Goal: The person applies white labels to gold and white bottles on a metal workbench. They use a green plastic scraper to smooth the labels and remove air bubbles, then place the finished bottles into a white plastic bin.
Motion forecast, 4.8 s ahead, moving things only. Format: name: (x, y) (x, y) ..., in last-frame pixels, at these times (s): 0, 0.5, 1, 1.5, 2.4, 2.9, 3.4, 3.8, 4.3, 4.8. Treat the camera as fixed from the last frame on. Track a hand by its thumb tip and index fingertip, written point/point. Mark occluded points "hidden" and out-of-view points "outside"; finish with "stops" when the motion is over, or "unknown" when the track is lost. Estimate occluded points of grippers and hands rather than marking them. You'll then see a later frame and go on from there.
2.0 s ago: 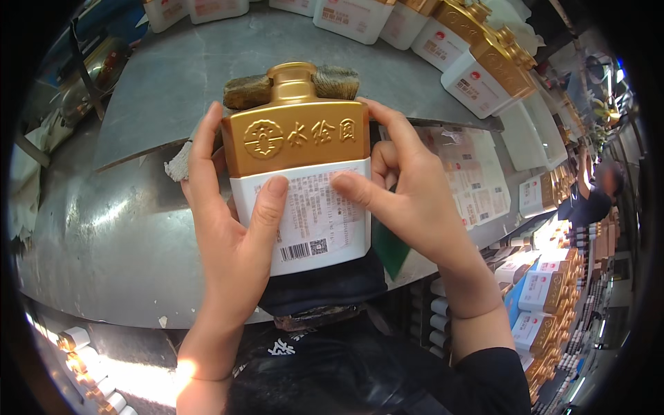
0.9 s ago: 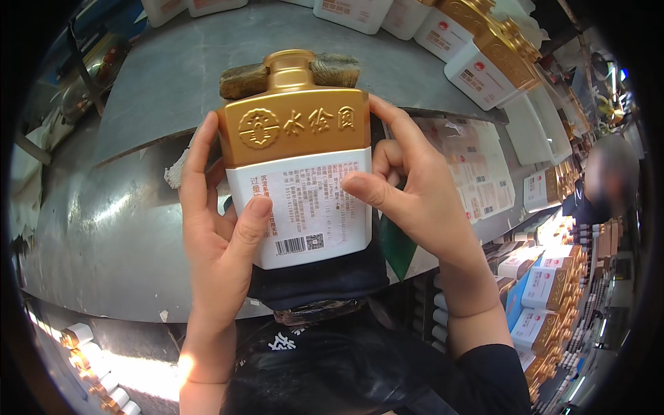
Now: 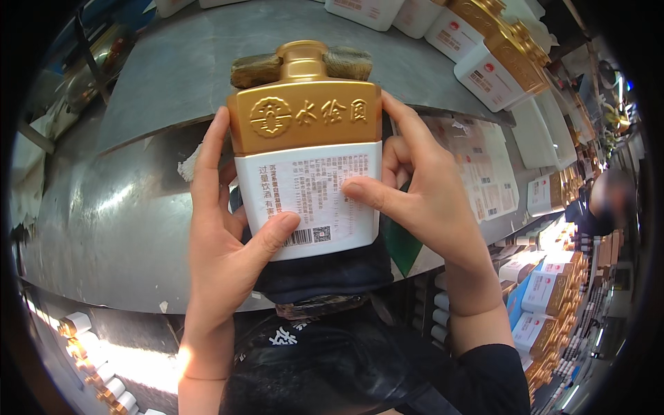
gold and white bottle: (307, 158) (304, 154) (301, 157) (306, 158) (306, 158) (286, 178) (306, 156) stops
green plastic scraper: (402, 245) (399, 243) (329, 213) (324, 113) (369, 103) (393, 99) (474, 199) (450, 151) (488, 254) (423, 338)
clear label with red logo: hidden hidden hidden hidden hidden hidden hidden hidden (440, 213) (359, 272)
left hand: (299, 214)/(229, 119) (297, 217)/(225, 120) (303, 236)/(232, 143) (190, 218)/(219, 165) (178, 217)/(212, 174) (284, 254)/(236, 197) (312, 247)/(302, 198) (180, 225)/(166, 184) (412, 274)/(367, 194) (343, 307)/(337, 275)
right hand: (351, 188)/(378, 100) (348, 184)/(375, 102) (350, 219)/(325, 186) (375, 154)/(357, 139) (316, 327)/(294, 317) (280, 61)/(301, 53) (437, 155)/(432, 161) (433, 124)/(433, 112) (461, 207)/(443, 187) (397, 279)/(381, 234)

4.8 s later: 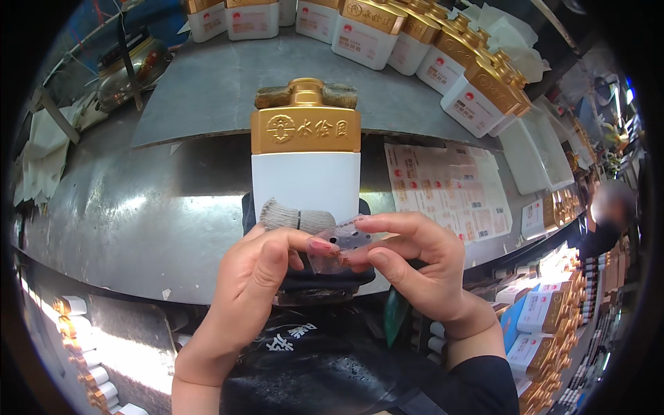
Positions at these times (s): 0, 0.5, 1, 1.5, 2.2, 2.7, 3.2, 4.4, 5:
green plastic scraper: (395, 313) (410, 293) (369, 316) (394, 304) (383, 253) (373, 249) (372, 256) (363, 258) (358, 258)
clear label with red logo: (337, 245) (321, 275) (303, 262) (314, 275) (309, 206) (307, 194) stops
left hand: (319, 259)/(321, 252) (301, 264)/(301, 266) (272, 246)/(295, 258) (281, 263)/(301, 275) (296, 221)/(252, 149) (290, 190)/(246, 125) (293, 206)/(249, 130) (282, 195)/(315, 167) (277, 202)/(315, 178)
right hand: (371, 258)/(357, 218) (355, 319)/(362, 202) (328, 276)/(335, 236) (340, 288)/(337, 201) (366, 189)/(377, 155) (332, 198)/(369, 135) (335, 205)/(363, 141) (369, 246)/(381, 241) (361, 248)/(377, 242)

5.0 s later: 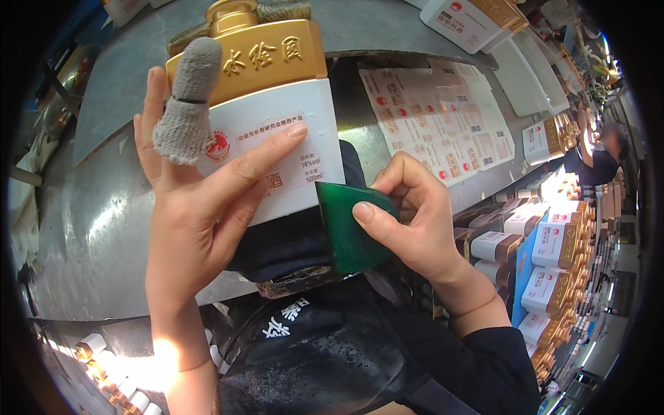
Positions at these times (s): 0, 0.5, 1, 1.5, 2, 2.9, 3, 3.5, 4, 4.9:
green plastic scraper: (354, 225) (351, 224) (351, 222) (382, 189) (368, 185) (259, 83) (244, 71) (310, 85) (446, 125) (507, 202)
clear label with red logo: (264, 158) (263, 157) (263, 158) (257, 166) (266, 162) (269, 170) stops
left hand: (230, 178)/(271, 131) (234, 178)/(278, 135) (244, 178)/(286, 136) (228, 156)/(170, 87) (250, 169)/(171, 98) (158, 199)/(165, 146) (148, 204)/(167, 149) (144, 199)/(159, 155) (140, 179)/(150, 151) (301, 150)/(293, 89)
right hand: (356, 212)/(374, 199) (350, 209)/(371, 196) (351, 206)/(371, 197) (323, 132)/(364, 143) (307, 145)/(365, 144) (264, 231)/(256, 218) (269, 188)/(262, 166) (338, 172)/(330, 138) (424, 85)/(418, 90) (427, 135)/(409, 146)

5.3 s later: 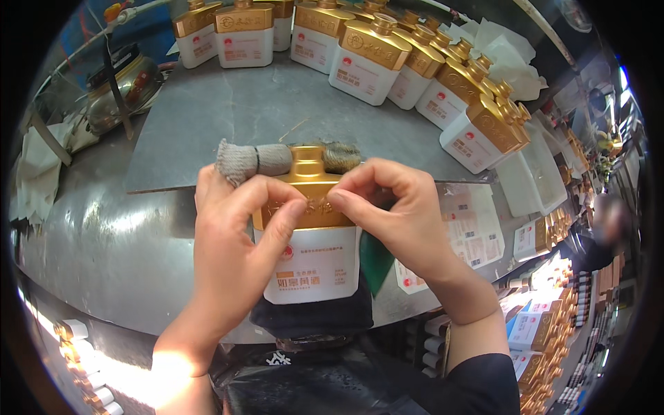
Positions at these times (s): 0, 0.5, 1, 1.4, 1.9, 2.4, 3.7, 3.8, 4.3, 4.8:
gold and white bottle: (309, 230) (309, 230) (306, 231) (306, 231) (306, 233) (313, 230) (310, 258) (311, 264) hidden hidden
green plastic scraper: (376, 261) (375, 230) (382, 227) (381, 225) (389, 203) (408, 232) (390, 252) (398, 269) hidden hidden
clear label with red logo: (312, 268) (312, 268) (312, 268) (312, 268) (312, 268) (312, 268) (314, 288) (316, 293) hidden hidden
small clear neck label: (316, 202) (306, 169) (312, 171) (311, 172) (307, 173) (308, 163) hidden hidden hidden hidden
left hand: (299, 212)/(286, 205) (282, 175)/(267, 170) (297, 173)/(288, 148) (299, 178)/(291, 155) (298, 182)/(293, 162) (273, 179)/(277, 156) (240, 237)/(250, 181) (201, 244)/(220, 192) (127, 391)/(122, 384) outside
right hand: (336, 196)/(339, 198) (327, 170)/(339, 171) (333, 171)/(341, 172) (334, 170)/(339, 164) (326, 171)/(328, 154) (378, 163)/(374, 159) (309, 219)/(322, 199) (314, 227)/(335, 206) (465, 54)/(466, 59) (495, 108)/(498, 117)

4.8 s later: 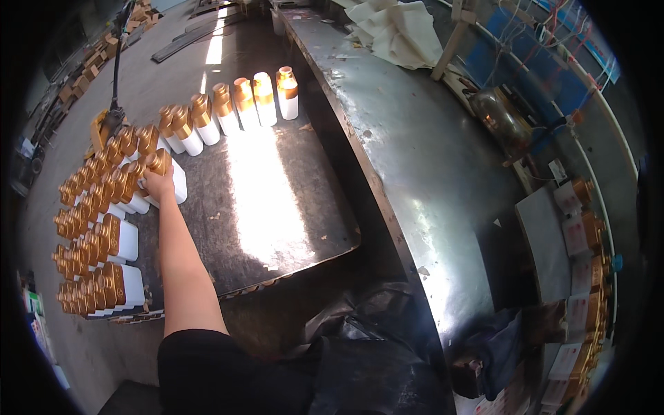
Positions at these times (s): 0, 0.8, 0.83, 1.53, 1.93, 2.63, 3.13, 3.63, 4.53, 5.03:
gold and white bottle: (170, 178) (509, 275) (517, 284) (521, 331) (515, 321) (510, 313) (540, 337) stops
clear label with barcode: hidden hidden hidden outside outside outside (526, 389) (529, 382) outside outside
left hand: (171, 167)/(146, 166) (507, 200)/(507, 204) (520, 215)/(517, 218) (540, 289)/(528, 290) (535, 287)/(521, 283) (531, 282)/(527, 271) (524, 395)/(527, 384) (552, 361)/(532, 374) (553, 291)/(548, 284) (561, 290)/(552, 281)
right hand: (575, 386)/(568, 393) outside outside outside outside outside (534, 397)/(544, 377) (536, 390)/(538, 383) outside outside

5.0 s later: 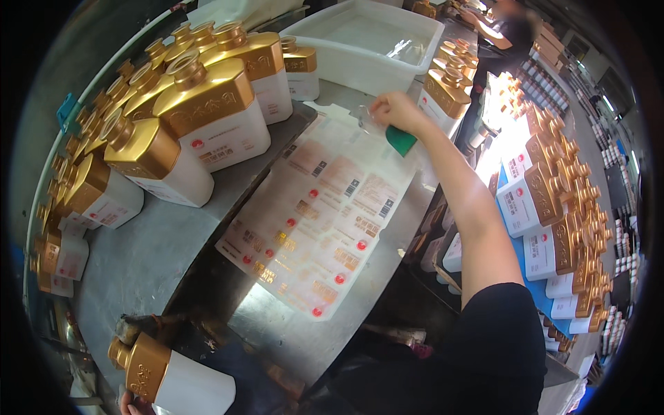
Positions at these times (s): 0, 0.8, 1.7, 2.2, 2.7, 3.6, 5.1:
gold and white bottle: (174, 381) (174, 381) (174, 381) (174, 381) (174, 366) (163, 383) (169, 377)
green plastic scraper: (400, 140) (267, 30) (382, 157) (380, 133) (377, 257) (242, 397) (246, 389)
clear label with barcode: (369, 117) (241, 19) hidden hidden hidden hidden hidden
clear label with barcode: hidden hidden (349, 141) (359, 108) (286, 237) (186, 384) (189, 384)
left hand: (126, 404)/(127, 387) outside outside outside/(154, 411) (219, 386)/(149, 384) (192, 399)/(143, 385) (204, 391)/(138, 380)
right hand: (376, 121)/(373, 116) (241, 10)/outside (349, 133)/(345, 130) (367, 105)/(374, 107) (309, 223)/(310, 215) (191, 375)/(162, 323) (190, 364)/(197, 348)

